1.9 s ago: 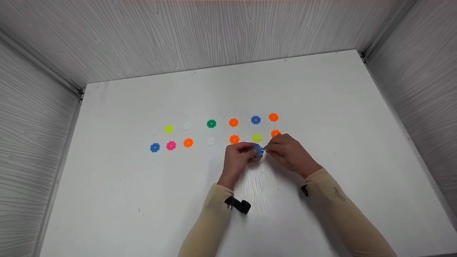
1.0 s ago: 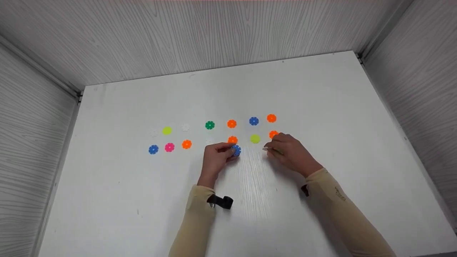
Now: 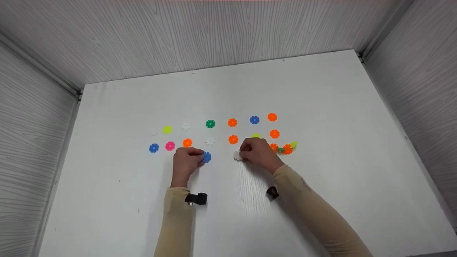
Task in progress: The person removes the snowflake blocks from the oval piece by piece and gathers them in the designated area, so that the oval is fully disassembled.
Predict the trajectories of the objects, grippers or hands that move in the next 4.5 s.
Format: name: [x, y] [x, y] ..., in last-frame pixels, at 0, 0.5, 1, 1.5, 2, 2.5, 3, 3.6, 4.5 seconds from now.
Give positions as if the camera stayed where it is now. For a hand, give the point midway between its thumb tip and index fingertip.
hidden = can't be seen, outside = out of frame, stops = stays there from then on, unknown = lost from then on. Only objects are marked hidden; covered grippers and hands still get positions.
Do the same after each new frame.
orange snowflake block: [273, 148] [273, 148] [273, 148] [273, 148] [273, 148] [271, 150] [264, 153] [262, 156] [259, 152]
green snowflake block: [281, 150] [281, 150] [281, 150] [281, 150] [281, 150] [278, 150] [272, 153] [270, 154] [276, 150]
orange snowflake block: [288, 149] [288, 149] [288, 149] [288, 149] [288, 149] [285, 151] [279, 155] [278, 156] [286, 152]
left hand: [201, 151] [201, 151] [200, 149] [201, 145] [232, 146] [259, 148] [260, 148] [259, 149] [254, 145]
right hand: [238, 150] [235, 151] [237, 152] [257, 143] [278, 146] [274, 148] [269, 152] [266, 153] [273, 150]

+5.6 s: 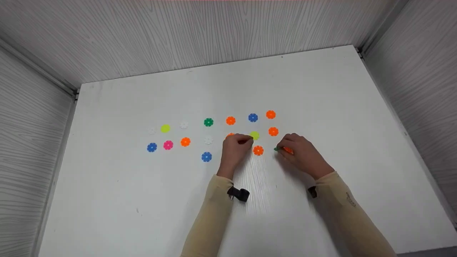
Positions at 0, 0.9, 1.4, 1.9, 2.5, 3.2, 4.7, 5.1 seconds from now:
green snowflake block: [277, 148] [270, 153] [268, 150] [270, 152] [269, 151] [267, 152] [266, 151] [262, 148]
orange snowflake block: [288, 150] [280, 158] [276, 152] [278, 152] [278, 152] [276, 152] [276, 152] [280, 150]
yellow snowflake block: hidden [284, 161] [282, 152] [286, 154] hidden hidden hidden hidden
left hand: [250, 136] [266, 145] [262, 143] [265, 145] [265, 144] [263, 144] [264, 144] [258, 141]

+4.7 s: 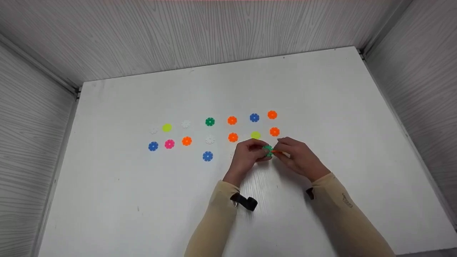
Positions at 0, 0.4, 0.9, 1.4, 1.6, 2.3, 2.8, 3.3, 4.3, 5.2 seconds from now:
green snowflake block: [268, 151] [263, 148] [272, 145] [275, 145] stops
orange snowflake block: [277, 152] [282, 150] [285, 146] [290, 144] [290, 143] [289, 144] [289, 144] [283, 148] [271, 149] [264, 150]
left hand: [265, 144] [259, 141] [266, 138] [271, 137] [269, 137] [268, 137] [269, 138] [276, 142] [266, 142] [260, 142]
right hand: [270, 152] [275, 149] [280, 146] [284, 143] [284, 143] [283, 143] [282, 144] [277, 148] stops

